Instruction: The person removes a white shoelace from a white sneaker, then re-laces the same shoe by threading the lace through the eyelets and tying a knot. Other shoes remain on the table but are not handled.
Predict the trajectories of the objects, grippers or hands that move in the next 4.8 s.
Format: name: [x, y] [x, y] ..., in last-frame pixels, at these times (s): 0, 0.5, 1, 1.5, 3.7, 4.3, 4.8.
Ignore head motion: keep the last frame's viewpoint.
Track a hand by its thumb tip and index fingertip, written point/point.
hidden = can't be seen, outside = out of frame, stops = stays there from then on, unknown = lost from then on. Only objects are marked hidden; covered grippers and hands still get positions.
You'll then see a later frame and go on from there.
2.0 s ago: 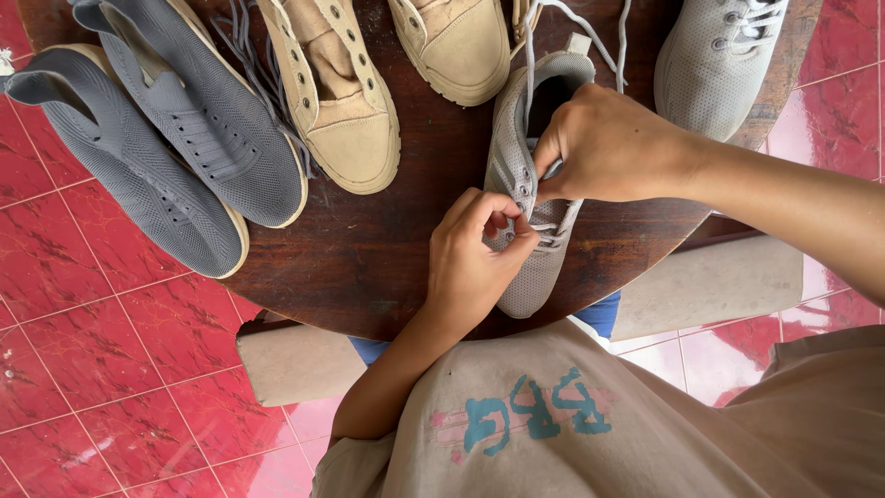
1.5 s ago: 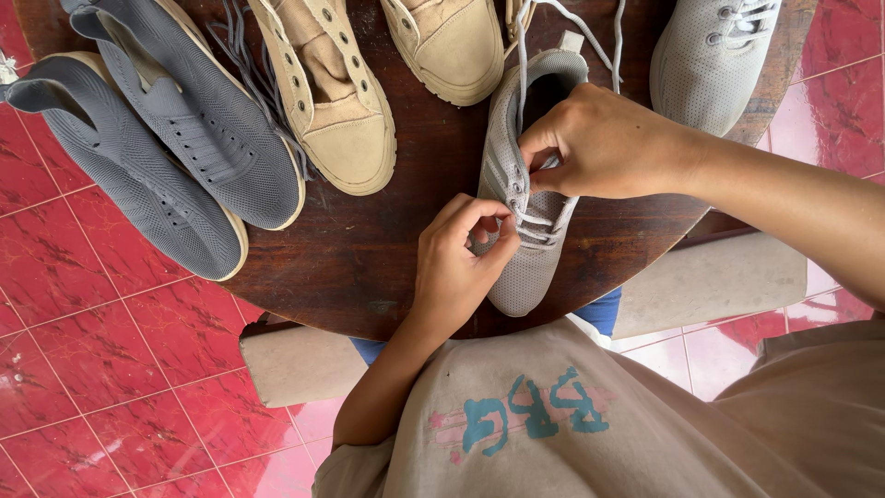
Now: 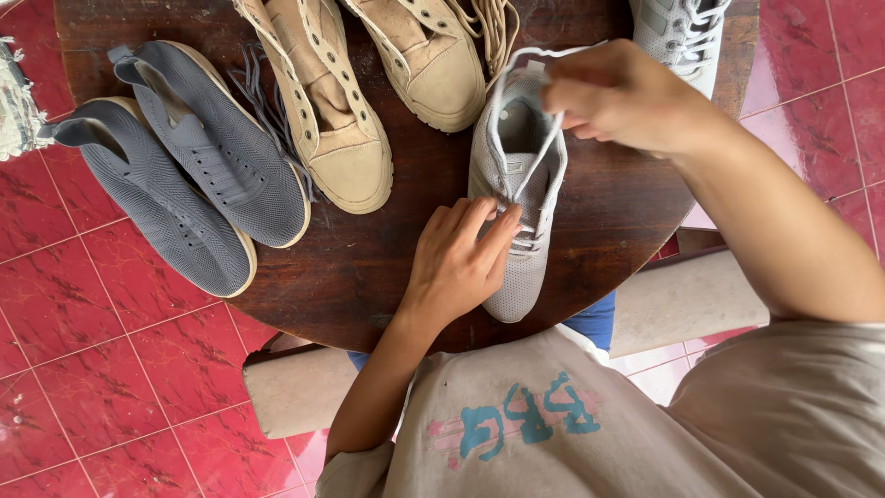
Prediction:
white shoelace: [526, 183] [600, 201] [550, 222] [544, 228] [549, 173] [545, 198] [545, 194]
left hand: [511, 232]/[515, 205] [543, 196]/[549, 177] [527, 211]/[538, 188] [539, 219]/[538, 197] [558, 263]/[488, 184] [554, 260]/[487, 181] [524, 227]/[504, 173]
right hand: [548, 103]/[553, 119] outside/[873, 144] [604, 232]/[599, 203] [568, 229]/[576, 213] [604, 1]/[616, 8] [557, 155]/[545, 146] [599, 143]/[585, 127]

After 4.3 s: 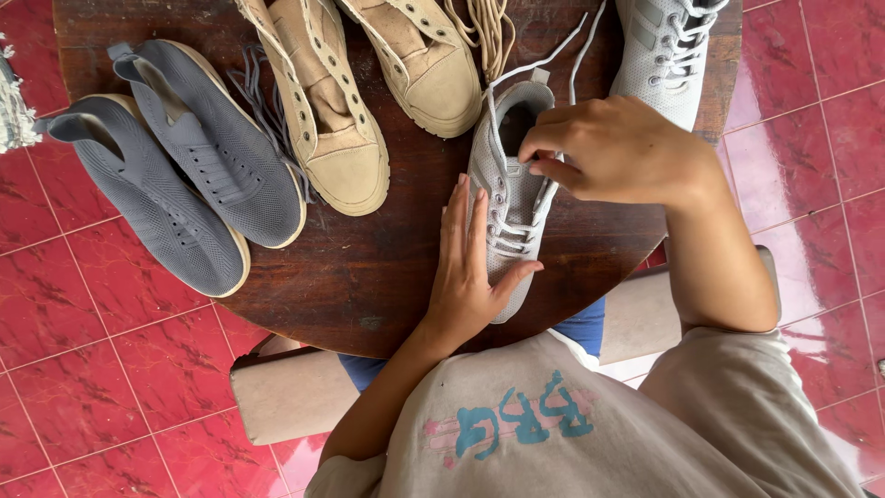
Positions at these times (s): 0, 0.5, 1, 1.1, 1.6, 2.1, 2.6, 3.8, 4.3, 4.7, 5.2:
white mesh sneaker: [514, 199] [516, 201] [500, 211] [500, 211] [500, 211] [513, 202] [515, 201] [522, 201] [519, 205] [513, 211] [514, 212]
white shoelace: [534, 208] [534, 204] [510, 218] [505, 222] [502, 215] [506, 215] [506, 214] [526, 181] [525, 186] [515, 212] [514, 216]
left hand: [541, 267]/[478, 190] [513, 235]/[495, 182] [493, 280]/[458, 192] [477, 286]/[455, 209] [449, 218]/[458, 207] [483, 230]/[480, 222] [490, 220]/[484, 220] [532, 270]/[464, 189] [502, 202]/[524, 190] [490, 222]/[511, 208] [502, 224]/[507, 212]
right hand: [545, 166]/[535, 158] [585, 156]/[573, 141] [517, 279]/[489, 261] [495, 261]/[464, 245] [458, 237]/[448, 206] [547, 167]/[550, 139] [538, 182]/[538, 160] outside [572, 179]/[564, 145] [538, 226]/[537, 213] [544, 242]/[524, 216]

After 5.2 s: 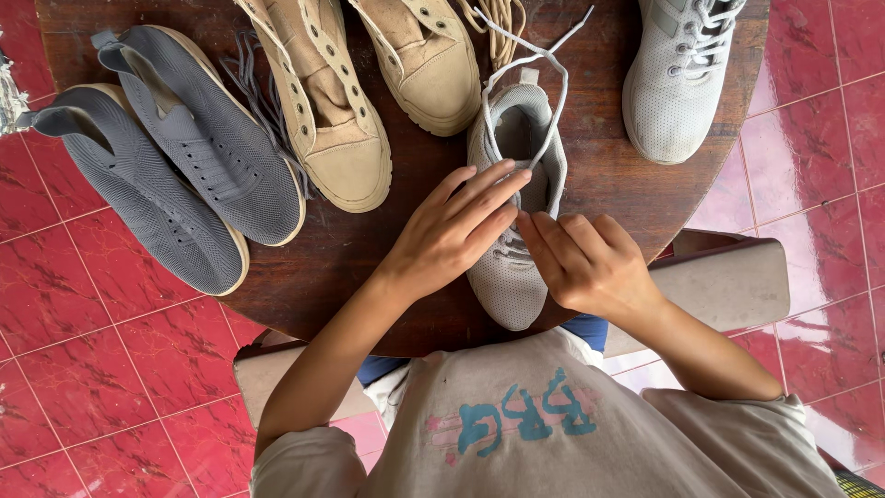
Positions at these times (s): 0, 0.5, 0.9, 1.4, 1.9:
left hand: [502, 219]/[507, 207] [482, 188]/[497, 184] [489, 216]/[487, 220] [494, 214]/[497, 214] [500, 223]/[488, 218]
right hand: [545, 239]/[525, 212] [528, 233]/[530, 224] [533, 202]/[523, 191] [519, 208]/[517, 200] [518, 207]/[514, 197]

